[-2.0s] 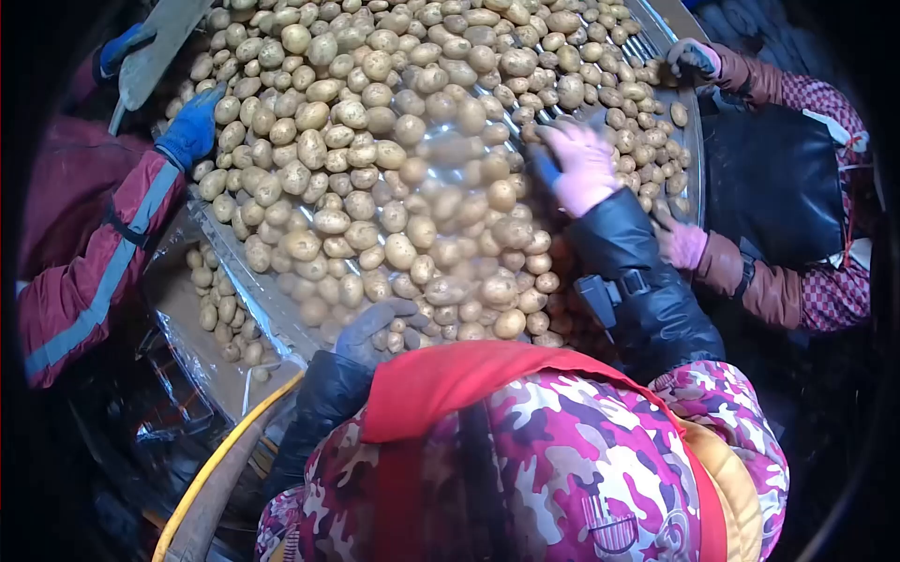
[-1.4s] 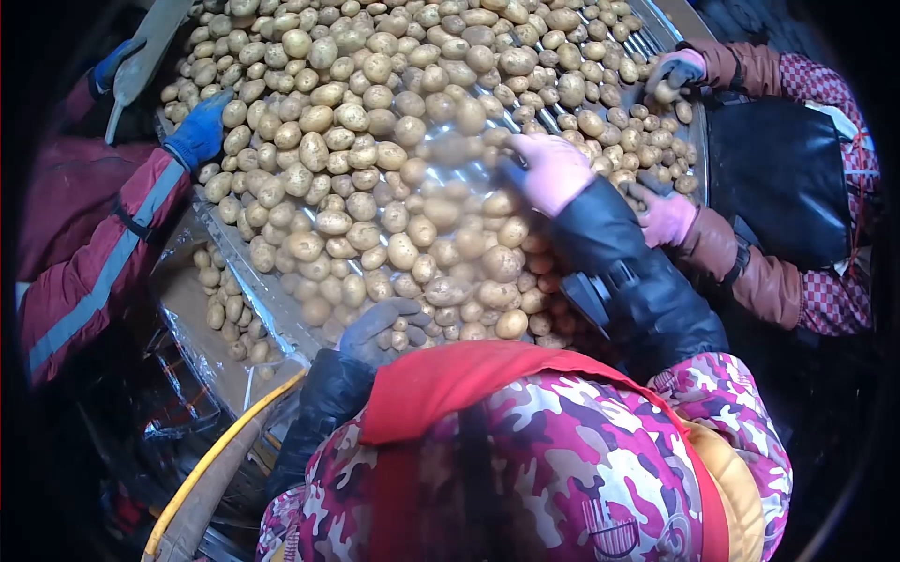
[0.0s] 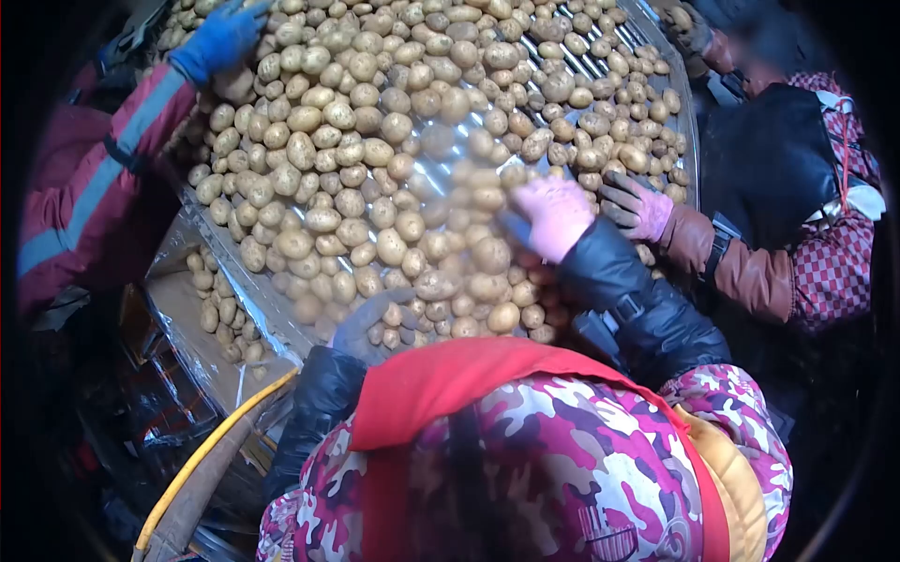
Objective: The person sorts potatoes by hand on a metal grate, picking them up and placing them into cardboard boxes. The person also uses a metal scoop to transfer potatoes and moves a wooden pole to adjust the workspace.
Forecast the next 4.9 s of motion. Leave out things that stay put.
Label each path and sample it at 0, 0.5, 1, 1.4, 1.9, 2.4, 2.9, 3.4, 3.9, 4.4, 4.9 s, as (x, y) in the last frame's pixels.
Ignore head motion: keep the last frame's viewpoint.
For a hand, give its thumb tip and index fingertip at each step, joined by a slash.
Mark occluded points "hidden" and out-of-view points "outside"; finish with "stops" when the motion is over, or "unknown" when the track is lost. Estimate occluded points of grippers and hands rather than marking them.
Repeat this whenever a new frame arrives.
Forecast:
handful of small potatoes: (392, 326) (395, 326) (393, 325) (396, 321) (390, 318) (390, 317) (400, 321) (401, 320) (389, 333) (318, 429) hidden
few small potatoes: hidden hidden hidden hidden hidden hidden hidden hidden hidden (411, 289) (433, 278)
left hand: (379, 298)/(405, 294) (387, 302)/(410, 296) (380, 296)/(409, 292) (384, 292)/(413, 290) (372, 291)/(408, 281) (367, 288)/(405, 276) (380, 296)/(410, 283) (381, 295)/(414, 276) (352, 306)/(392, 290) (286, 418)/(306, 419) (352, 386)/(353, 359)
right hand: (509, 216)/(514, 198) (536, 217)/(540, 206) (526, 205)/(528, 194) (508, 136)/(508, 139) (518, 239)/(508, 223) (518, 232)/(509, 221) (504, 222)/(494, 213) (491, 224)/(484, 202) (409, 284)/(393, 272) (421, 273)/(403, 258) (440, 224)/(411, 251)

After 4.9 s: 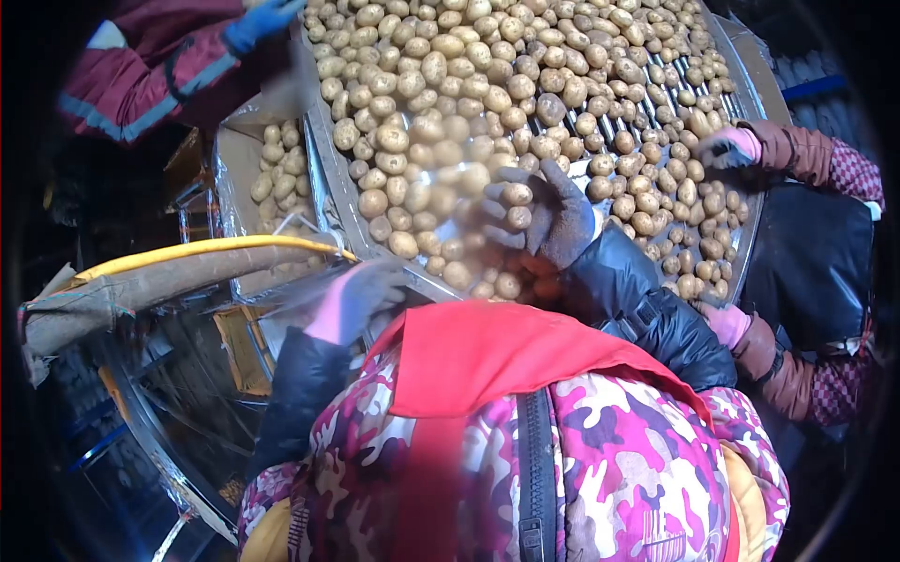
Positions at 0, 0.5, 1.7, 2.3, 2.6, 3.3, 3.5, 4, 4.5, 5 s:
few small potatoes: (517, 205) (500, 213) hidden hidden hidden hidden hidden hidden hidden hidden
left hand: (386, 284)/(397, 263) (488, 208)/(508, 201) (475, 222)/(494, 196) (450, 192)/(450, 157) (459, 211)/(460, 163) (462, 214)/(462, 168) (460, 215)/(461, 167) (452, 207)/(467, 201) (439, 220)/(449, 216) (443, 207)/(455, 210)
right hand: (545, 159)/(507, 175) (496, 220)/(496, 168) (508, 238)/(509, 194) (550, 182)/(543, 142) (597, 123)/(612, 90) (583, 50)/(583, 37) (617, 124)/(612, 104) (537, 92)/(539, 73) (567, 36)/(570, 14) (670, 90)/(678, 78)

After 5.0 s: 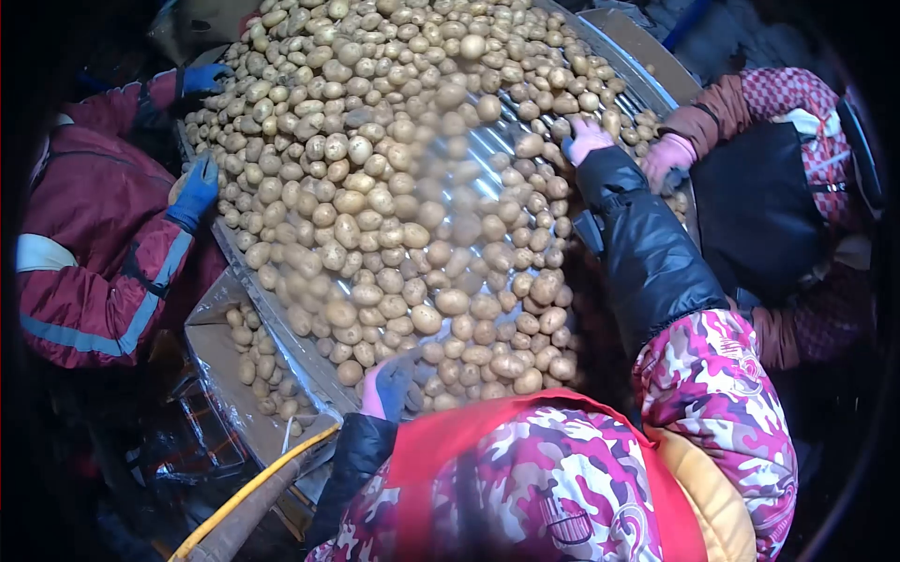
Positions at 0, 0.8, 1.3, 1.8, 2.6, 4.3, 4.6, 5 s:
left hand: (408, 363)/(419, 355) (412, 358)/(424, 350) (412, 359)/(425, 349) (417, 363)/(429, 355) (397, 350)/(418, 326) (298, 490)/(299, 480) (385, 414)/(375, 392) (341, 268)/(305, 256)
right hand: (565, 137)/(568, 117) (523, 241)/(527, 234) (586, 170)/(589, 152) (470, 183)/(467, 180) (428, 370)/(407, 332) (451, 387)/(429, 365) (467, 358)/(431, 341) (530, 290)/(535, 248)

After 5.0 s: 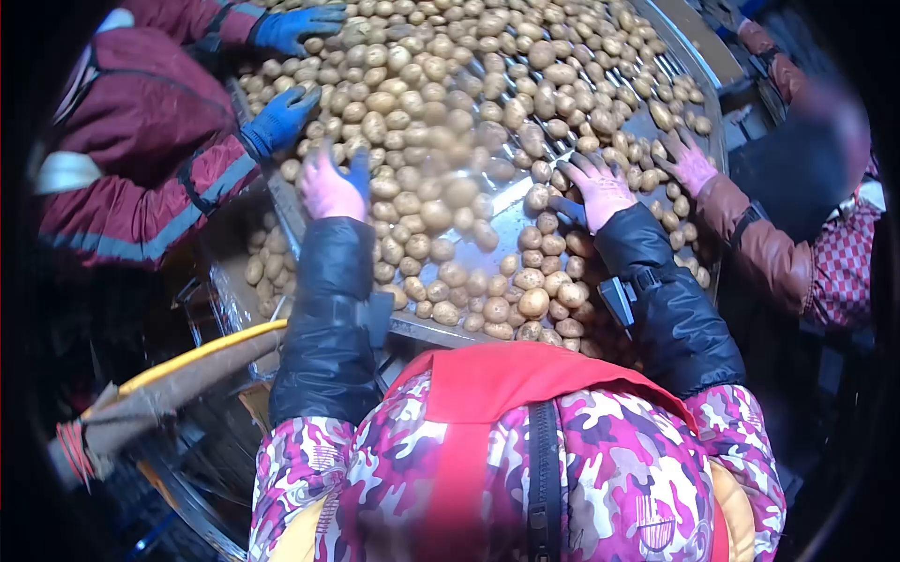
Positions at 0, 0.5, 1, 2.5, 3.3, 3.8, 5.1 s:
pair of brownish potatoes: hidden hidden hidden hidden (534, 153) (462, 232) (281, 348)
round pale potato: hidden hidden hidden hidden (614, 175) (530, 225) (488, 257)
left hand: (362, 153)/(328, 141) (415, 173)/(387, 149) (514, 175)/(510, 153) (562, 149)/(558, 144) (533, 124)/(548, 135) (435, 195)/(478, 200) (258, 346)/(264, 334)
right hand: (556, 206)/(565, 165) (575, 269)/(578, 234) (585, 254)/(588, 225) (643, 171)/(642, 161) (633, 168)/(606, 160) (546, 214)/(515, 211) (502, 231)/(463, 251)

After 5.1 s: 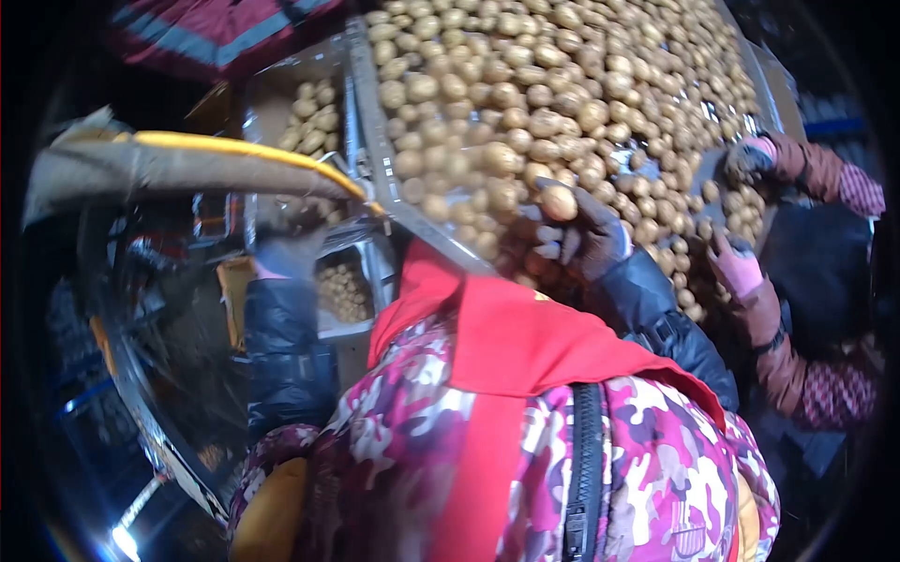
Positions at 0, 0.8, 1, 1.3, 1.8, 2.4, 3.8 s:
round pale potato: (558, 202) (421, 229) (275, 268) (237, 269) hidden hidden hidden
left hand: (279, 208)/(290, 198) (428, 246)/(410, 206) (263, 274)/(266, 257) (261, 270)/(269, 263) (515, 190)/(532, 140) (528, 186)/(539, 146) (524, 186)/(540, 143)
right hand: (582, 185)/(537, 187) (523, 204)/(489, 215) (524, 227)/(512, 210) (518, 256)/(502, 227) (570, 215)/(568, 179) (655, 129)/(655, 116) (695, 126)/(696, 116)

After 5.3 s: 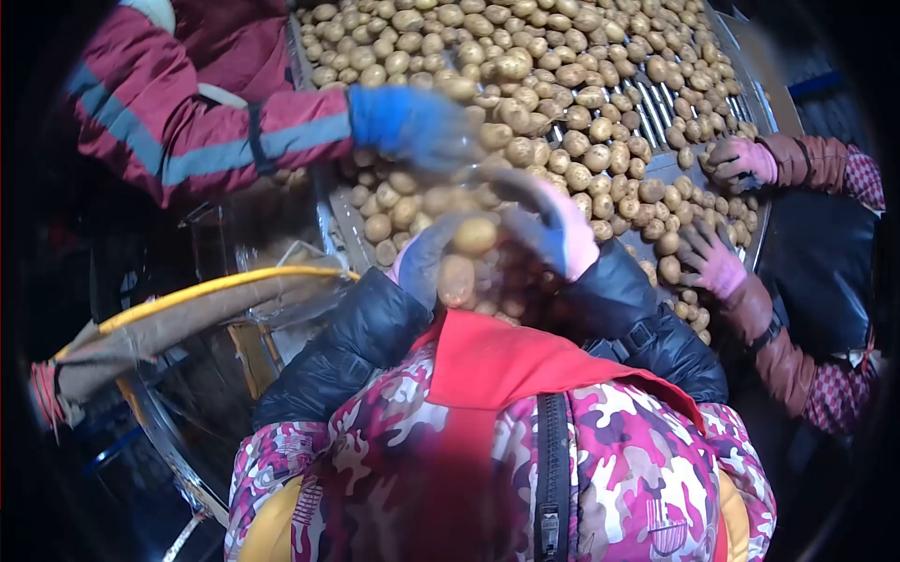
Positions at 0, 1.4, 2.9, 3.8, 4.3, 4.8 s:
oval pinkish-tan potato: (456, 280) (437, 264) (447, 273) stops
left hand: (450, 211)/(489, 219) (427, 239)/(461, 250) (448, 235)/(480, 252) (462, 238)/(487, 252) (461, 241)/(485, 252) (471, 239)/(481, 252)
right hand: (503, 216)/(498, 177) (603, 240)/(604, 210) (586, 157)/(622, 121) (563, 151)/(557, 138) (564, 83)/(553, 66) (672, 275)/(676, 279)

